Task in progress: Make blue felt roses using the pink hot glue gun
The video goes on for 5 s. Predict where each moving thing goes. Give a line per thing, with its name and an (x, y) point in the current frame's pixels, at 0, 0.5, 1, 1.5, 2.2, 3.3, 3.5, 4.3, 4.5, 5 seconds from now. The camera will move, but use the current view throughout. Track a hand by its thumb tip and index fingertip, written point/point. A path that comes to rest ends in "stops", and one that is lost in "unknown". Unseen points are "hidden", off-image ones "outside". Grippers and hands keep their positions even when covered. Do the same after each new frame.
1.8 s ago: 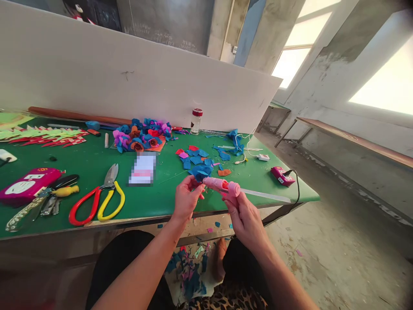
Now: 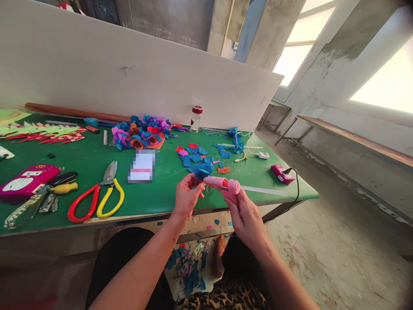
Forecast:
pink hot glue gun: (224, 185) (227, 184) (241, 182) (236, 179) (235, 179) (239, 180) (243, 177) (249, 177) (254, 178) (254, 178)
right hand: (230, 200)/(227, 186) (230, 199)/(227, 186) (243, 195)/(237, 189) (238, 193)/(237, 180) (237, 192)/(234, 179) (244, 186)/(238, 185) (246, 185)/(243, 183) (249, 178)/(250, 175) (229, 178)/(225, 171) (211, 180)/(206, 172)

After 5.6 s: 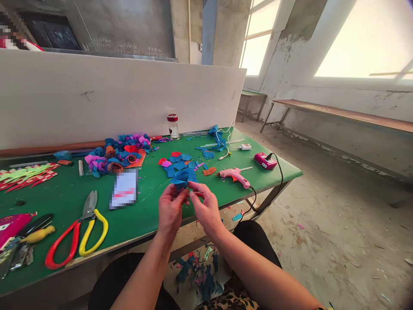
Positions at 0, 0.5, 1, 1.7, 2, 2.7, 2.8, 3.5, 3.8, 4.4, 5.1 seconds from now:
blue felt rose: (183, 177) (184, 180) (188, 179) (189, 179) (189, 179) (211, 192) (219, 196) (237, 213) (237, 213) (238, 223) (239, 219)
left hand: (189, 190)/(185, 186) (189, 191)/(184, 190) (195, 194)/(191, 192) (196, 195)/(192, 193) (197, 195)/(191, 193) (213, 206)/(208, 203) (211, 205)/(210, 200) (235, 205)/(226, 207) (222, 198)/(220, 207) (237, 207)/(229, 211) (236, 211)/(230, 215)
right hand: (191, 193)/(187, 183) (189, 194)/(194, 179) (190, 190)/(192, 187) (192, 191)/(192, 188) (193, 192)/(193, 189) (213, 203)/(209, 200) (219, 206)/(216, 203) (240, 215)/(239, 217) (241, 217)/(238, 217) (241, 225)/(237, 226) (240, 222)/(239, 225)

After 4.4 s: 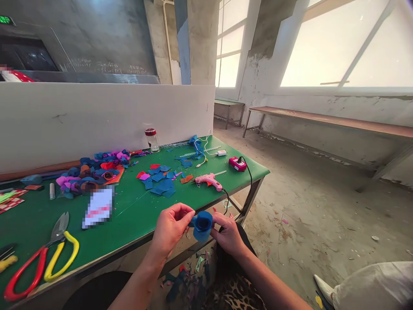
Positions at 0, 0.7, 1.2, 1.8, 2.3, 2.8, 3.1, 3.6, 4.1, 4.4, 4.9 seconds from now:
blue felt rose: (202, 225) (204, 221) (202, 225) (201, 224) (200, 227) (202, 219) (202, 220) (201, 221) (203, 220) (206, 217) (198, 215)
left hand: (197, 210)/(193, 215) (198, 214)/(196, 218) (190, 210)/(191, 222) (197, 211)/(194, 217) (199, 211)/(195, 226) (190, 212)/(190, 221) (196, 214)/(192, 227) (196, 212)/(192, 224) (197, 212)/(194, 226) (189, 213)/(192, 224) (204, 230)/(203, 227)
right hand: (207, 226)/(204, 228) (208, 224)/(207, 227) (207, 226)/(205, 229) (207, 228)/(205, 230) (204, 231)/(204, 232) (205, 227)/(204, 228) (204, 228)/(203, 229) (204, 230)/(203, 229) (208, 227)/(206, 226) (210, 224)/(210, 226) (199, 223)/(198, 225)

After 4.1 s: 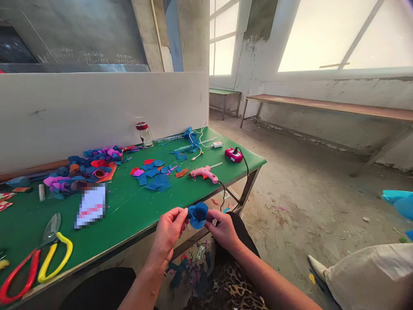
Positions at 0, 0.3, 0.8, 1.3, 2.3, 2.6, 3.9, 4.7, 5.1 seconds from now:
blue felt rose: (197, 214) (200, 211) (192, 211) (173, 201) (165, 190) (166, 193) (163, 195) (168, 200) (168, 200)
left hand: (190, 208)/(188, 221) (182, 209)/(186, 219) (198, 225)/(197, 221) (182, 212)/(179, 212) (171, 201)/(167, 205) (172, 202)/(168, 205) (166, 205)/(166, 208) (166, 211)/(168, 211) (167, 211)/(168, 212)
right hand: (203, 221)/(201, 221) (205, 218)/(205, 220) (193, 219)/(192, 220) (191, 210)/(191, 213) (168, 191)/(172, 188) (169, 186)/(173, 187) (168, 200)/(164, 201) (182, 204)/(173, 204) (182, 202)/(172, 206)

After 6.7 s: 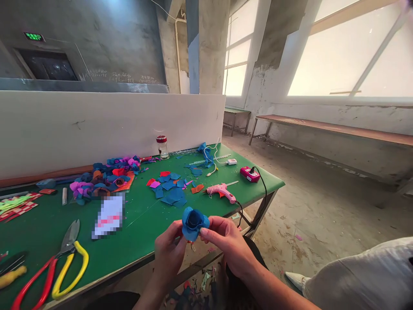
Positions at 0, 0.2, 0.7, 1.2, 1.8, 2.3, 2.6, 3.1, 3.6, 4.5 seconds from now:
blue felt rose: (194, 222) (194, 223) (193, 224) (175, 221) (154, 210) (150, 203) (138, 206) (142, 194) (130, 208) (177, 201)
blue felt petal: hidden hidden hidden hidden hidden hidden hidden (175, 199) (176, 200) (177, 224)
left hand: (190, 231)/(189, 237) (190, 231)/(189, 236) (190, 232)/(190, 238) (183, 229)/(182, 237) (165, 219)/(164, 221) (161, 217)/(157, 212) (152, 221)/(150, 217) (153, 210)/(152, 205) (156, 210)/(154, 211) (173, 218)/(169, 223)
right hand: (201, 231)/(202, 238) (201, 232)/(203, 235) (204, 225)/(206, 230) (194, 222)/(197, 230) (194, 207)/(193, 214) (196, 206)/(201, 217) (195, 207)/(198, 216) (179, 204)/(175, 197) (181, 203)/(182, 205) (217, 199)/(217, 200)

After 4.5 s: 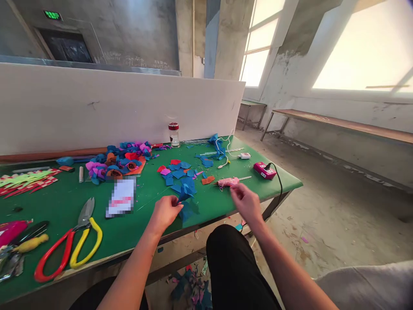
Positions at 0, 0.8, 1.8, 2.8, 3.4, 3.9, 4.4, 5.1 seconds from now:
pink hot glue gun: (231, 183) (234, 186) (205, 204) (203, 207) (204, 207) (206, 205) (209, 202) (204, 207)
right hand: (229, 191)/(229, 193) (239, 193)/(238, 192) (214, 212)/(211, 212) (213, 214)/(209, 214) (214, 214)/(208, 212) (216, 213)/(208, 208) (218, 210)/(213, 208) (214, 215)/(208, 210)

